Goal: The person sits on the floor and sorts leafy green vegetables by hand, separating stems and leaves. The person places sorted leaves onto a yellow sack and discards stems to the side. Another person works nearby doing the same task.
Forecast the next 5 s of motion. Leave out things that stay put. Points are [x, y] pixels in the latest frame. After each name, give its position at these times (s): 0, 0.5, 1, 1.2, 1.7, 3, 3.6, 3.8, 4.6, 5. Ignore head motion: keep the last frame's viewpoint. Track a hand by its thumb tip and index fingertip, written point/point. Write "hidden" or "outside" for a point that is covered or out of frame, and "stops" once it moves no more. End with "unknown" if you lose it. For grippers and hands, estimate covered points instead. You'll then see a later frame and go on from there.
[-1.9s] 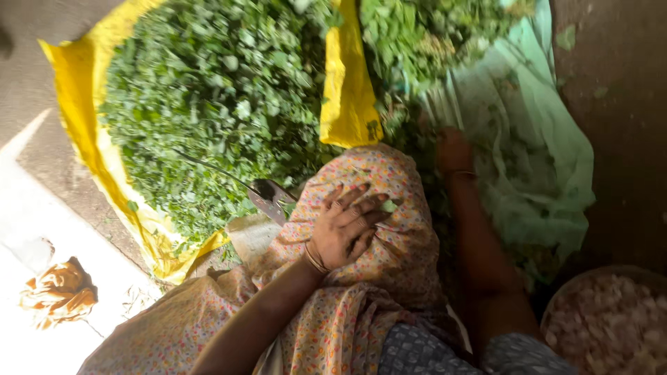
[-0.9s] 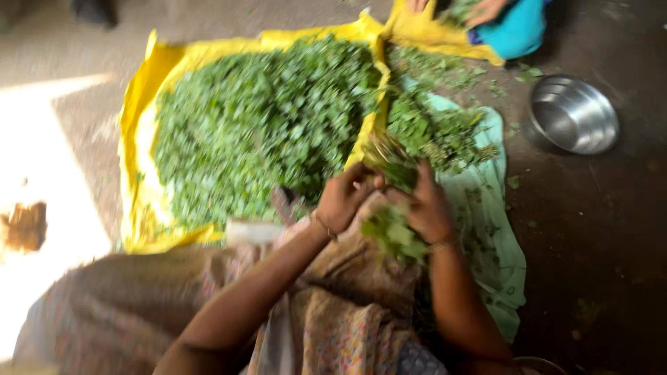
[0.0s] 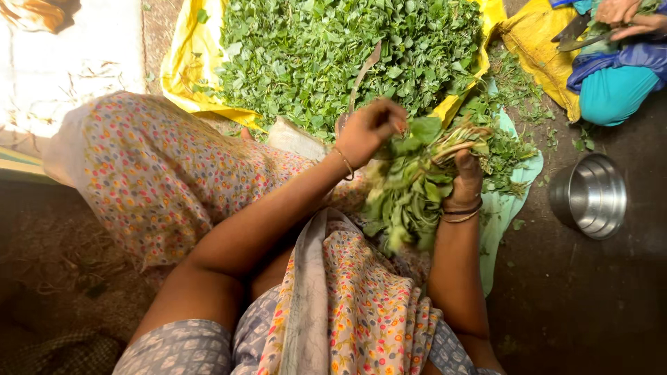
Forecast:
bunch of leafy greens: [419, 182] [416, 191] [412, 188] [412, 192] [407, 190] [361, 154] [421, 127] [427, 147] [460, 244] [440, 238]
left hand: [402, 123]/[407, 115] [430, 170]/[427, 155] [419, 171]/[419, 156] [415, 145]/[413, 140] [403, 114]/[405, 117] [328, 85]/[329, 87] [458, 201]/[470, 192] [531, 298]/[561, 293] [486, 204]/[480, 174] [454, 206]/[466, 190]
right hand: [479, 148]/[453, 128] [457, 151]/[458, 120] [461, 146]/[450, 118] [474, 145]/[453, 119] [447, 134]/[429, 117] [372, 105]/[372, 98] [479, 96]/[475, 83] [490, 108]/[485, 95] [502, 181]/[513, 160] [466, 232]/[481, 205]

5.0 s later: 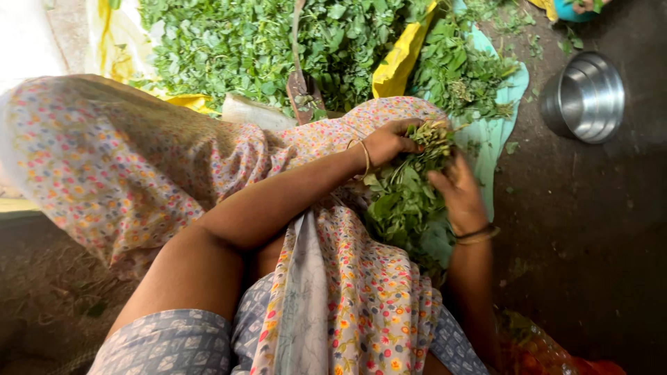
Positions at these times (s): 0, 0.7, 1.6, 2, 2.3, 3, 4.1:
bunch of leafy greens: [412, 185] [411, 182] [407, 180] [403, 182] [411, 175] [422, 168] [404, 186]
left hand: [419, 149]/[429, 131] [386, 146]/[398, 126] [401, 149]/[403, 136] [410, 151]/[416, 145] [402, 138]/[411, 129] [409, 142]/[420, 120] [407, 156]/[430, 119]
right hand: [433, 171]/[444, 140] [457, 150]/[451, 146] [424, 161]/[427, 148] [408, 161]/[412, 147] [448, 161]/[450, 154] [457, 156]/[452, 149] [412, 165]/[420, 148]

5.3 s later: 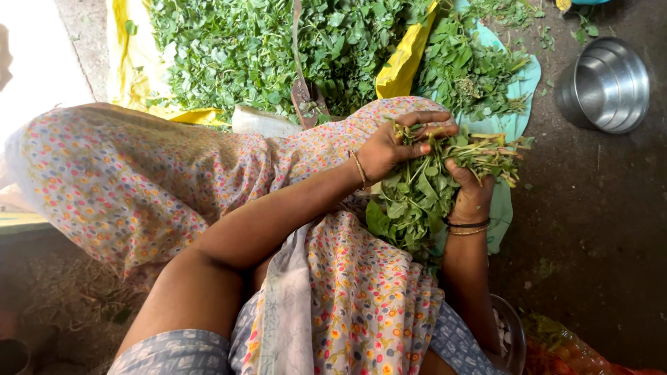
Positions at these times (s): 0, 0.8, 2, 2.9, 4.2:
bunch of leafy greens: [427, 187] [421, 190] [423, 189] [426, 189] [375, 156]
left hand: [429, 152]/[446, 114] [418, 171]/[441, 133] [428, 151]/[427, 151] [413, 151]/[438, 104] [394, 102]/[405, 86]
right hand: [452, 165]/[462, 144] [446, 174]/[454, 158] [446, 169]/[449, 153] [451, 162]/[451, 143] [364, 147]/[410, 82]

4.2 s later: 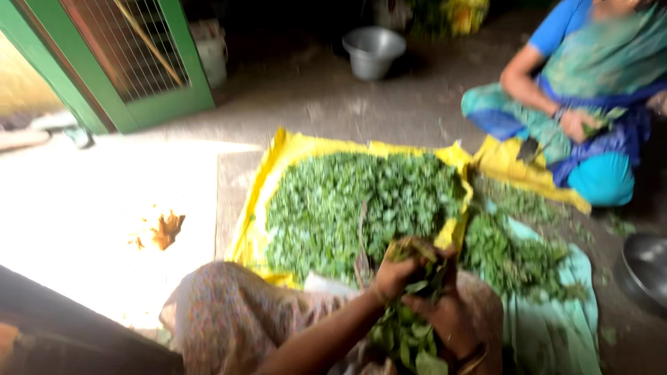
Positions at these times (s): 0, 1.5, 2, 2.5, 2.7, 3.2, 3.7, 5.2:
bunch of leafy greens: [415, 302] [377, 259] [373, 252] [383, 268] [389, 270] [390, 273] [404, 268] [381, 248]
small yellowish leaf: hidden hidden [382, 261] [381, 271] [382, 265] [442, 225] hidden hidden
left hand: [424, 260]/[431, 248] [393, 258]/[388, 253] [389, 260]/[385, 254] [395, 281]/[398, 262] [399, 282]/[400, 267] [404, 282]/[406, 266] [416, 286]/[421, 268] [442, 279]/[444, 262]
right hand: [405, 295]/[435, 246] [404, 245]/[401, 212] [415, 234]/[402, 212] [400, 230]/[402, 218] [384, 267]/[380, 250] [453, 226]/[449, 228] [632, 263]/[601, 250] [391, 243]/[392, 225]

